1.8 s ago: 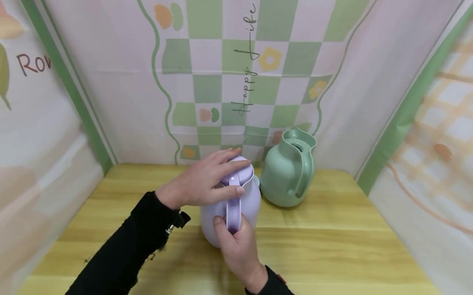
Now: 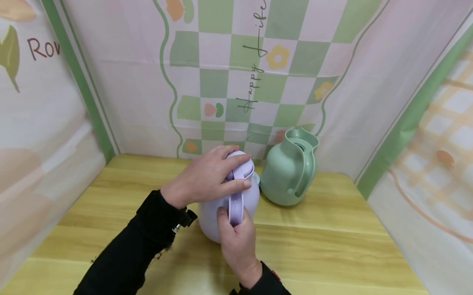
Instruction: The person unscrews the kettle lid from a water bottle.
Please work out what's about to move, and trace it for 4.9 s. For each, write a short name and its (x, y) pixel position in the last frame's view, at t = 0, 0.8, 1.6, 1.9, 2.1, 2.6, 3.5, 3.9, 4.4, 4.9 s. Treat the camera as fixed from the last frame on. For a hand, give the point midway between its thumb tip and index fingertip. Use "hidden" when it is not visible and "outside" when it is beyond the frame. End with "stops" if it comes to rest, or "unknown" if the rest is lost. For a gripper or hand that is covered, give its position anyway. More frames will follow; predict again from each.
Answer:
left hand: (259, 171) (266, 176) (266, 175) (268, 173) (268, 173) (267, 173) (268, 171) stops

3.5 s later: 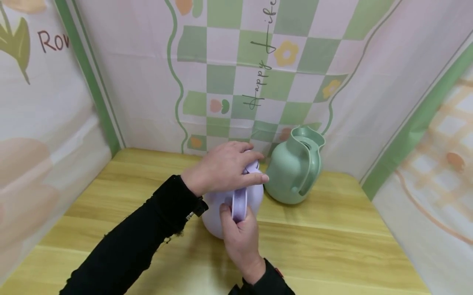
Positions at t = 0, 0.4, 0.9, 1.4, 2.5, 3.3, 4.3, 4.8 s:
left hand: (274, 169) (274, 169) (274, 168) (275, 169) (275, 160) (273, 163) (271, 157) (273, 161)

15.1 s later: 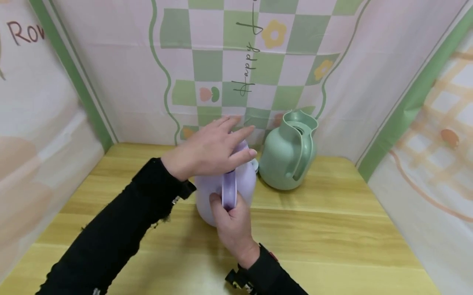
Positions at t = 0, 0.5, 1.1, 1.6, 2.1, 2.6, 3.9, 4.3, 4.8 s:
left hand: (263, 140) (261, 147) (264, 146) (263, 144) (257, 143) (246, 151) (261, 143) stops

